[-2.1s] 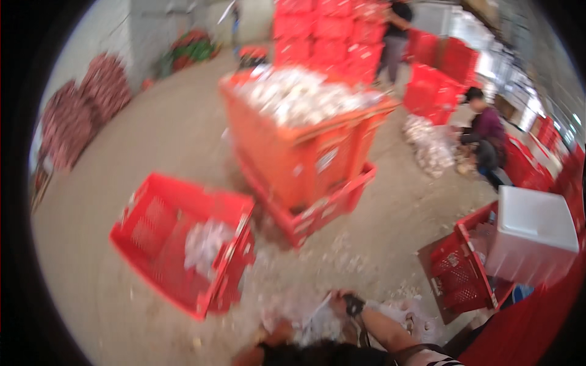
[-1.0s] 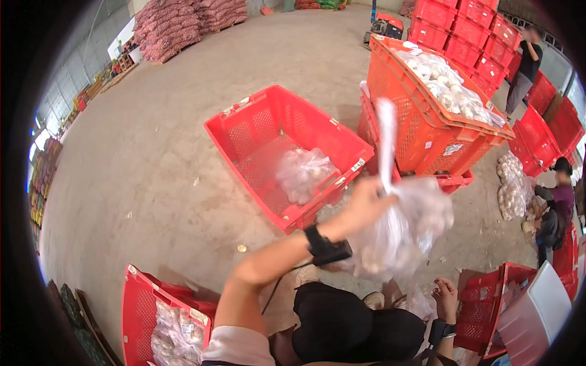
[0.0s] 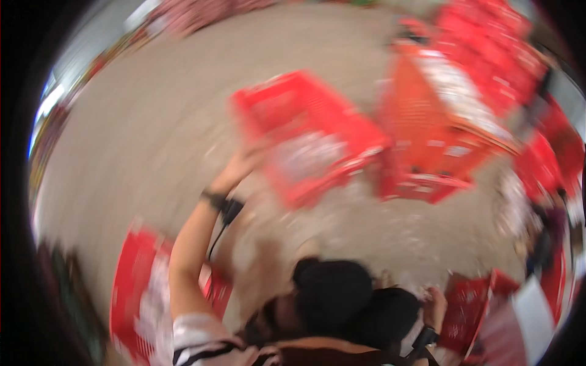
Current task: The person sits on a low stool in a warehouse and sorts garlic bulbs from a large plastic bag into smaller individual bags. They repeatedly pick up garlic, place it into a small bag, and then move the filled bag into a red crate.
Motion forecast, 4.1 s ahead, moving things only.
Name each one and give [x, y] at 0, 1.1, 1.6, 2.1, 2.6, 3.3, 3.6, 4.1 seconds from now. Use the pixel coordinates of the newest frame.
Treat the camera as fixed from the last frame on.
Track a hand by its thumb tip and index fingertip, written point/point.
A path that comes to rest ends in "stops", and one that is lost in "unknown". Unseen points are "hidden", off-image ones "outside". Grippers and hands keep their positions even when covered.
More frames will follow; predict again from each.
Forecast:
large clear bag of garlic with label: hidden [166, 327] [170, 307] [188, 244] [399, 242] [369, 237] stops
left hand: [264, 155]/[268, 146] [162, 349]/[158, 349] [134, 339]/[128, 332] [111, 215]/[105, 185] [386, 219]/[387, 211] [357, 237]/[362, 229] [360, 243]/[364, 241] [360, 251]/[362, 246]
right hand: [436, 290]/[432, 289] [456, 253]/[452, 246] [449, 262]/[444, 261] [430, 258]/[424, 259] [425, 258]/[422, 258] [368, 246]/[370, 243] [367, 248]/[370, 247] [366, 249]/[370, 248]

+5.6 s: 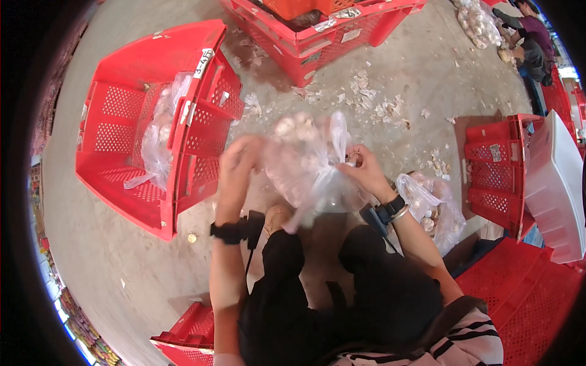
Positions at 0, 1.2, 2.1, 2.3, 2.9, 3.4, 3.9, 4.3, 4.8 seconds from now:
large clear bag of garlic with label: [313, 163] [293, 159] [272, 131] [259, 140] [277, 161] [279, 140] stops
white garlic bulb: hidden hidden hidden hidden hidden hidden [294, 187] [294, 196] [308, 186]
white garlic bulb: hidden hidden hidden hidden hidden hidden [332, 175] [335, 188] [345, 184]
left hand: [262, 146]/[264, 145] [337, 206]/[336, 175] [256, 157]/[267, 137] [287, 199]/[288, 180] [319, 218]/[318, 209] [312, 206]/[304, 187] [279, 174]/[296, 170] [270, 165]/[302, 183] [307, 181]/[315, 171]
right hand: [343, 165]/[345, 161] [372, 224]/[362, 213] [322, 139]/[314, 131] [333, 185]/[326, 180] [349, 224]/[342, 214] [333, 202]/[338, 193] [340, 167]/[319, 170] [340, 169]/[324, 180] [348, 165]/[331, 173]

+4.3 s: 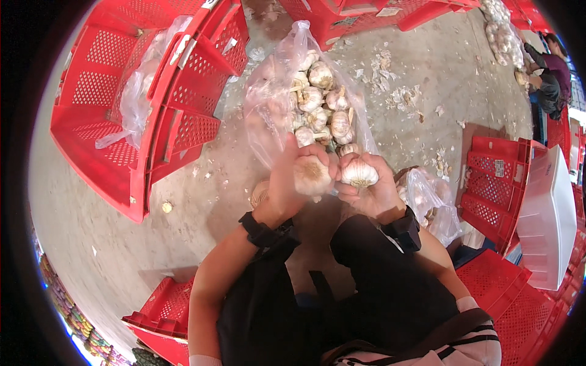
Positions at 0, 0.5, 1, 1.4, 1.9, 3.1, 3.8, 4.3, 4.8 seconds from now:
large clear bag of garlic with label: [305, 102] [305, 102] [305, 102] [305, 102] [305, 121] [306, 116] stops
white garlic bulb: [310, 175] [331, 166] [336, 172] [324, 153] hidden hidden hidden hidden hidden
white garlic bulb: [359, 174] [369, 171] [373, 172] [362, 148] hidden hidden hidden hidden hidden
pink-streaked garlic bulb with stem: [342, 124] [342, 124] [342, 124] [342, 124] [342, 124] [342, 124] [342, 138] [359, 157] [336, 182]
left hand: [285, 131]/[323, 162] [334, 161]/[339, 150] [348, 186]/[342, 153] [338, 161]/[325, 138] [320, 199]/[312, 182] [322, 149]/[340, 161] [331, 186]/[313, 173] [322, 201]/[317, 177] [331, 205]/[319, 190]
right hand: [368, 153]/[348, 162] [377, 151]/[355, 156] [383, 151]/[360, 155] [367, 143]/[356, 133] [327, 195]/[330, 174] [342, 170]/[356, 159] [336, 152]/[344, 126] [361, 145]/[340, 154] [332, 172]/[323, 171]

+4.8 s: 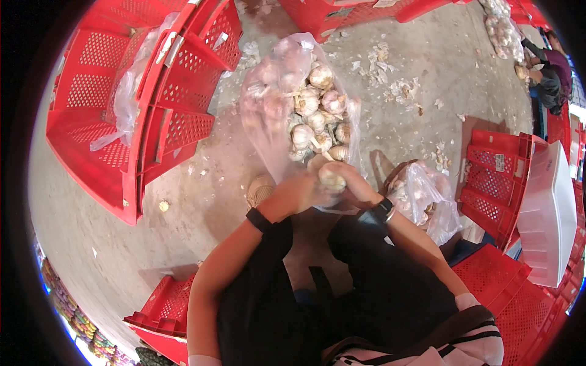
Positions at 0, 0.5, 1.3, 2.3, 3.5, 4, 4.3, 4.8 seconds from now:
pink-streaked garlic bulb with stem: [331, 179] [333, 178] [346, 170] [377, 179] [369, 173] hidden hidden hidden
round white garlic bulb: [303, 136] [303, 136] [303, 136] [303, 136] [303, 136] [303, 136] [303, 133] [315, 154]
left hand: [328, 200]/[316, 185] [331, 203]/[326, 181] [340, 194]/[325, 155] [353, 195]/[331, 146] [343, 192]/[349, 156] [284, 183]/[282, 177] [305, 154]/[310, 142] [302, 129]/[320, 135]
right hand: [329, 166]/[320, 166] [340, 157]/[328, 161] [351, 151]/[335, 148] [354, 165]/[332, 149] [333, 184]/[337, 147] [327, 189]/[320, 173] [333, 159]/[331, 148] [340, 142]/[341, 127]

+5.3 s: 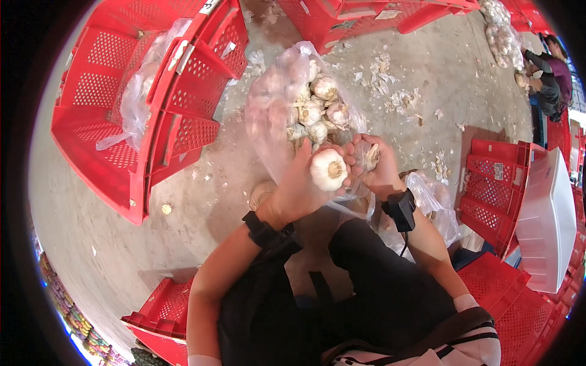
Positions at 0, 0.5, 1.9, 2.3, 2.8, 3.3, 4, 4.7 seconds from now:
round white garlic bulb: [328, 169] [336, 174] [316, 174] hidden hidden hidden hidden hidden
brownish garlic bulb: [365, 156] [361, 162] [345, 148] hidden hidden hidden hidden hidden
white garlic bulb: hidden hidden hidden hidden [346, 167] [338, 157] [324, 154] hidden
left hand: [304, 136]/[342, 148] [326, 153]/[348, 157] [309, 190]/[302, 192] [287, 160]/[289, 145] [314, 178]/[312, 153] [324, 180]/[318, 159] [290, 177]/[290, 165] [288, 143]/[305, 154]
right hand: [368, 134]/[358, 139] [365, 140]/[348, 145] [348, 165]/[347, 150] [329, 160]/[317, 147] [342, 151]/[333, 154] [331, 158]/[331, 151] [315, 161]/[314, 150] [311, 188]/[306, 161]

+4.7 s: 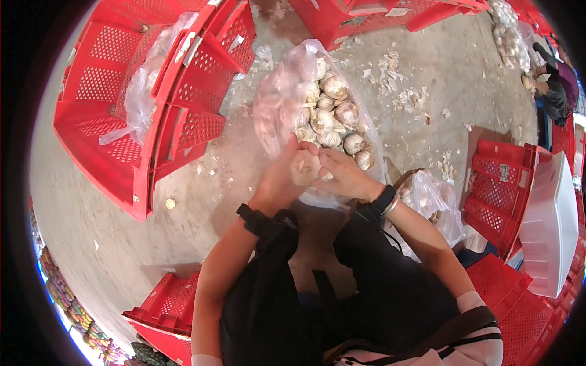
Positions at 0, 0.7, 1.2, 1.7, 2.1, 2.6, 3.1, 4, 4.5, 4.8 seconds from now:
long-stemmed garlic bulb: [322, 120] [315, 132] [369, 148] [337, 174] hidden hidden hidden hidden hidden hidden
ridged white garlic bulb: hidden hidden [329, 142] [329, 142] [339, 147] [353, 156] [357, 162] hidden hidden hidden
white garlic bulb: hidden hidden hidden hidden hidden hidden [322, 139] [335, 158] hidden hidden
pink-topped garlic bulb: [347, 113] [347, 113] [347, 113] [347, 113] [347, 113] [347, 113] [347, 113] [344, 116] [351, 132] hidden
left hand: [296, 139]/[313, 151] [308, 168]/[308, 150] [323, 187]/[325, 164] [316, 185]/[314, 170] [309, 148]/[311, 133] [317, 148]/[317, 133] [327, 149]/[324, 131] [347, 194]/[349, 170] [328, 156]/[321, 144] [332, 162]/[326, 137]
right hand: [318, 185]/[314, 157] [318, 143]/[315, 118] [375, 134]/[360, 134] [329, 162]/[327, 163] [323, 153]/[320, 136] [359, 137]/[347, 141] [366, 143]/[350, 148] [347, 132]/[350, 112] [357, 111]/[342, 118] [337, 156]/[337, 150]

